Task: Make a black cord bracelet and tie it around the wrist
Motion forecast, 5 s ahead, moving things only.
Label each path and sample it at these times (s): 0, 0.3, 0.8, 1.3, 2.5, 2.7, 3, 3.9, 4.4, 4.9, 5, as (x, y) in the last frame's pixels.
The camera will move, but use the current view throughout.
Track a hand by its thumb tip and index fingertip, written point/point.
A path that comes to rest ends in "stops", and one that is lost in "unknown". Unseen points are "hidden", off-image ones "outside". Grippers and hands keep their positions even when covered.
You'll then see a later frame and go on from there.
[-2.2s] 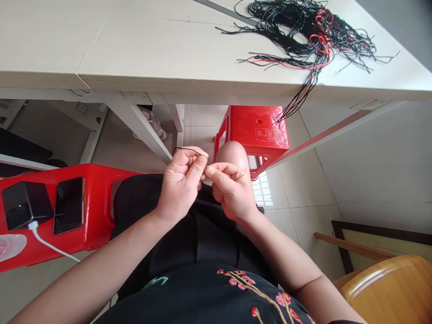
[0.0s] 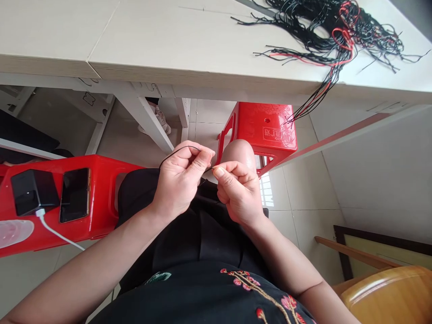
thin black cord: (196, 148) (185, 147) (203, 156) (217, 178) (221, 162) (219, 163) (242, 173) (235, 176) (230, 169) (229, 165) (230, 164)
left hand: (217, 151)/(213, 160) (214, 146)/(206, 154) (221, 155)/(213, 165) (215, 160)/(221, 162) (222, 171)/(226, 171) (219, 166)/(220, 168) (239, 178)/(236, 180) (233, 177)/(230, 180) (226, 170)/(225, 173) (225, 168)/(224, 168) (225, 167)/(223, 167)
right hand: (218, 168)/(216, 175) (216, 171)/(213, 176) (215, 173)/(213, 180) (221, 174)/(225, 183) (224, 170)/(220, 180) (221, 169)/(218, 176) (249, 162)/(245, 174) (242, 158)/(246, 144) (237, 143)/(245, 130) (233, 136)/(242, 123) (231, 133)/(242, 120)

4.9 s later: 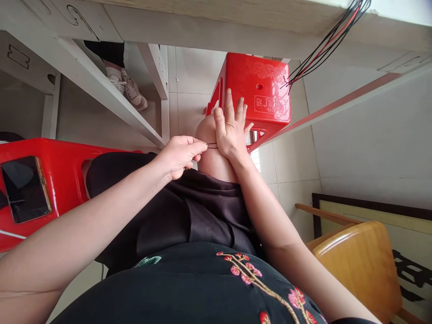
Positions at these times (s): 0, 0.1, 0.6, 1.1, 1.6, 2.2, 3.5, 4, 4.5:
thin black cord: (212, 146) (213, 144) (209, 138) (210, 133) (211, 130) (214, 129) (216, 125) (213, 124) (209, 125)
left hand: (207, 150)/(205, 150) (206, 149)/(204, 148) (204, 143)/(198, 141) (204, 140)/(195, 136) (206, 137)/(197, 133) (208, 134)/(205, 133) (209, 129)/(208, 127) (205, 129)/(205, 123) (200, 133)/(201, 124)
right hand: (216, 109)/(227, 91) (213, 105)/(226, 87) (203, 91)/(220, 73) (201, 83)/(222, 62) (203, 76)/(225, 57) (208, 76)/(228, 58) (209, 72)/(229, 54) (209, 73)/(227, 57) (209, 72)/(226, 60)

